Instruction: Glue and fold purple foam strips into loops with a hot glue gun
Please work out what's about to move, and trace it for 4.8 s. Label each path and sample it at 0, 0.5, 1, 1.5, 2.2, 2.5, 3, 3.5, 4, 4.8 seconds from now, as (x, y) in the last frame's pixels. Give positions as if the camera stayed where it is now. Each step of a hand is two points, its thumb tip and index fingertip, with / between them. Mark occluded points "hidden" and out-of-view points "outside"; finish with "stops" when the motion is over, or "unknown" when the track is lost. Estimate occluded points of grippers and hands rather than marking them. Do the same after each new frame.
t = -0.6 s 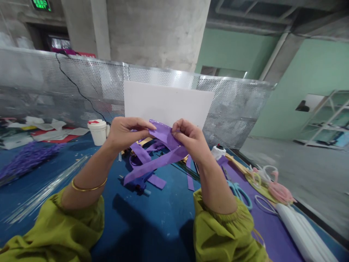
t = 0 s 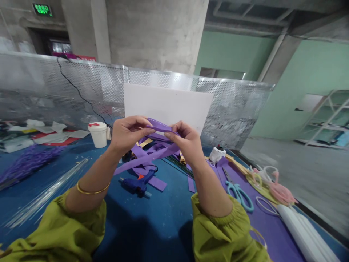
long purple foam strip: (168, 150) (169, 154) (168, 157) (167, 160) (166, 162) (165, 162) (165, 162) (165, 163) (164, 164) (162, 165)
left hand: (155, 130)/(151, 128) (158, 128)/(146, 125) (161, 128)/(159, 124) (161, 128)/(157, 129) (159, 126)/(155, 127) (158, 125)/(154, 128) (152, 117)/(156, 123) (159, 123)/(155, 125) (161, 125)/(155, 126) (163, 127)/(160, 131)
right hand: (164, 133)/(173, 135) (166, 132)/(177, 135) (164, 132)/(173, 126) (159, 133)/(166, 126) (160, 133)/(165, 129) (159, 134)/(164, 131) (159, 134)/(164, 130) (161, 135)/(165, 127) (157, 136)/(164, 127) (154, 137)/(162, 126)

